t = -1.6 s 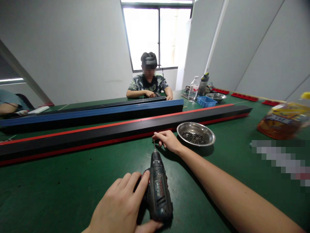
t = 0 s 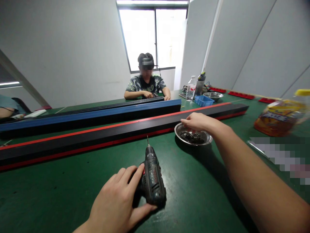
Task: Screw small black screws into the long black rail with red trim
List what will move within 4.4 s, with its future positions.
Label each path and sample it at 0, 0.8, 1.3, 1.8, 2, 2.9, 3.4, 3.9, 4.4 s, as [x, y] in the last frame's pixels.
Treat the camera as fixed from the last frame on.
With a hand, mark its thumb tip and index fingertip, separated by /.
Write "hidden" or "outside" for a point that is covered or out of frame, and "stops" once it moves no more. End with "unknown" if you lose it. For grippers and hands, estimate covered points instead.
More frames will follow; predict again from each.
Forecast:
black cordless drill: [153, 177] [153, 180] [154, 183] [154, 183] [154, 183] [154, 184] [158, 190] stops
left hand: [153, 203]/[145, 166] [153, 206]/[145, 169] [154, 211]/[146, 171] [154, 211]/[146, 172] [155, 211]/[146, 171] [155, 214]/[146, 173] [160, 227]/[148, 175] stops
right hand: [181, 122]/[187, 130] [191, 136]/[189, 135] [189, 136]/[188, 133] stops

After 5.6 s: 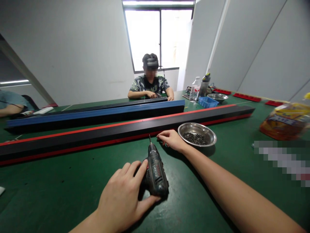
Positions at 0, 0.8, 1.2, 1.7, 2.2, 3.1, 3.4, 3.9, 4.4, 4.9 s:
black cordless drill: [156, 172] [155, 171] [156, 181] [156, 181] [156, 181] [156, 182] [157, 182] [157, 183] [157, 182] [159, 188]
left hand: [158, 194]/[149, 162] [156, 196]/[148, 162] [155, 207]/[148, 170] [155, 206]/[149, 170] [156, 207]/[149, 170] [155, 208]/[148, 170] [155, 208]/[148, 171] [156, 209]/[149, 171] [156, 210]/[149, 170] [160, 220]/[150, 173]
right hand: [158, 137]/[156, 138] [173, 123]/[180, 131] [182, 128]/[187, 132] [191, 140]/[191, 140] [189, 139]/[190, 138] [189, 138]/[188, 137] [190, 138]/[189, 137] [189, 130]/[187, 130] [176, 131]/[177, 131] [157, 136]/[156, 138]

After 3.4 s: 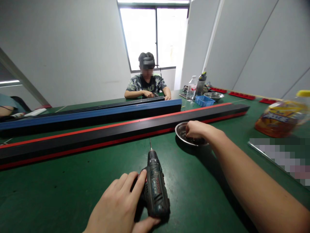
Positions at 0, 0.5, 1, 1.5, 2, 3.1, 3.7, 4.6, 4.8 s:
black cordless drill: [156, 186] [156, 186] [156, 186] [158, 192] stops
left hand: [155, 213]/[147, 174] [156, 214]/[148, 175] [156, 215]/[148, 174] [160, 226]/[149, 176] [159, 222]/[149, 175] stops
right hand: [188, 138]/[188, 137] [187, 130]/[186, 130] [175, 131]/[176, 132] [155, 137]/[154, 139] [156, 140]/[154, 142] [156, 140]/[154, 141] [156, 138]/[152, 138] [154, 135]/[151, 139] [153, 135]/[151, 141]

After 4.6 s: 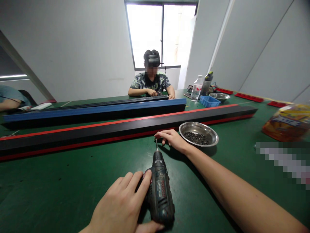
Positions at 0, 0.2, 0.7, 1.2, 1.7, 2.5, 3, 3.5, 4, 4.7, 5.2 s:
black cordless drill: [160, 190] [160, 189] [160, 190] [159, 190] [160, 189] [160, 189] [156, 174] [156, 172] [155, 173] [155, 181] [158, 187]
left hand: [161, 221]/[151, 174] [161, 220]/[151, 174] [161, 221]/[152, 174] [161, 221]/[151, 175] [161, 221]/[151, 174] [161, 221]/[151, 174] [157, 196]/[149, 163] [156, 196]/[148, 162] [156, 198]/[147, 163] [155, 205]/[148, 168] [157, 214]/[149, 172]
right hand: [157, 133]/[154, 138] [156, 134]/[153, 139] [158, 132]/[154, 138] [158, 132]/[154, 138] [158, 134]/[154, 137] [157, 135]/[154, 139] [158, 137]/[155, 137] [159, 129]/[161, 135] [184, 122]/[190, 129] [196, 139]/[197, 138] [176, 127]/[176, 131]

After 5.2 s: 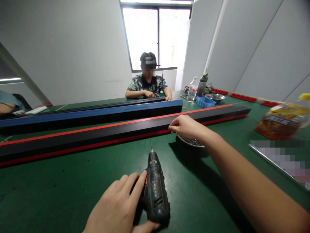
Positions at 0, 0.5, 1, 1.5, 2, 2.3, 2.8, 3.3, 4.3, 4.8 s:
black cordless drill: [156, 189] [157, 191] [157, 191] [158, 190] [158, 190] [158, 189] [154, 175] [153, 175] [155, 186] [158, 193]
left hand: [156, 216]/[147, 174] [158, 222]/[148, 174] [159, 222]/[149, 175] [160, 221]/[149, 175] [160, 221]/[149, 175] [159, 217]/[149, 174] [154, 198]/[146, 164] [153, 201]/[145, 164] [155, 213]/[146, 173] [158, 230]/[147, 176]
right hand: [173, 129]/[173, 132] [155, 137]/[153, 138] [155, 138]/[152, 139] [154, 140]/[152, 141] [156, 141]/[152, 139] [155, 141]/[150, 138] [155, 140]/[153, 141] [177, 126]/[185, 134] [192, 134]/[194, 134] [162, 130]/[163, 135]

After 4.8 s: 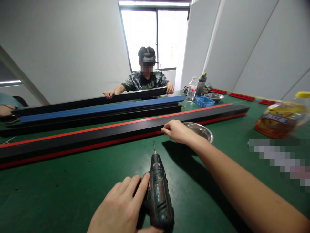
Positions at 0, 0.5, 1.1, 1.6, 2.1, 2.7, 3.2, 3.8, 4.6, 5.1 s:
black cordless drill: [159, 193] [160, 194] [160, 193] [159, 190] [155, 175] [155, 175] [154, 175] [156, 182] [158, 190] [159, 193]
left hand: [159, 228]/[148, 177] [161, 227]/[150, 176] [162, 228]/[150, 176] [160, 220]/[150, 176] [156, 198]/[148, 165] [156, 197]/[148, 164] [155, 198]/[147, 165] [156, 209]/[148, 170] [157, 219]/[150, 175] [157, 224]/[149, 176]
right hand: [162, 131]/[163, 136] [154, 139]/[152, 143] [154, 137]/[152, 143] [154, 138]/[152, 139] [153, 141]/[151, 142] [153, 142]/[151, 143] [151, 142]/[153, 148] [182, 124]/[189, 128] [189, 134]/[190, 133] [163, 129]/[164, 133]

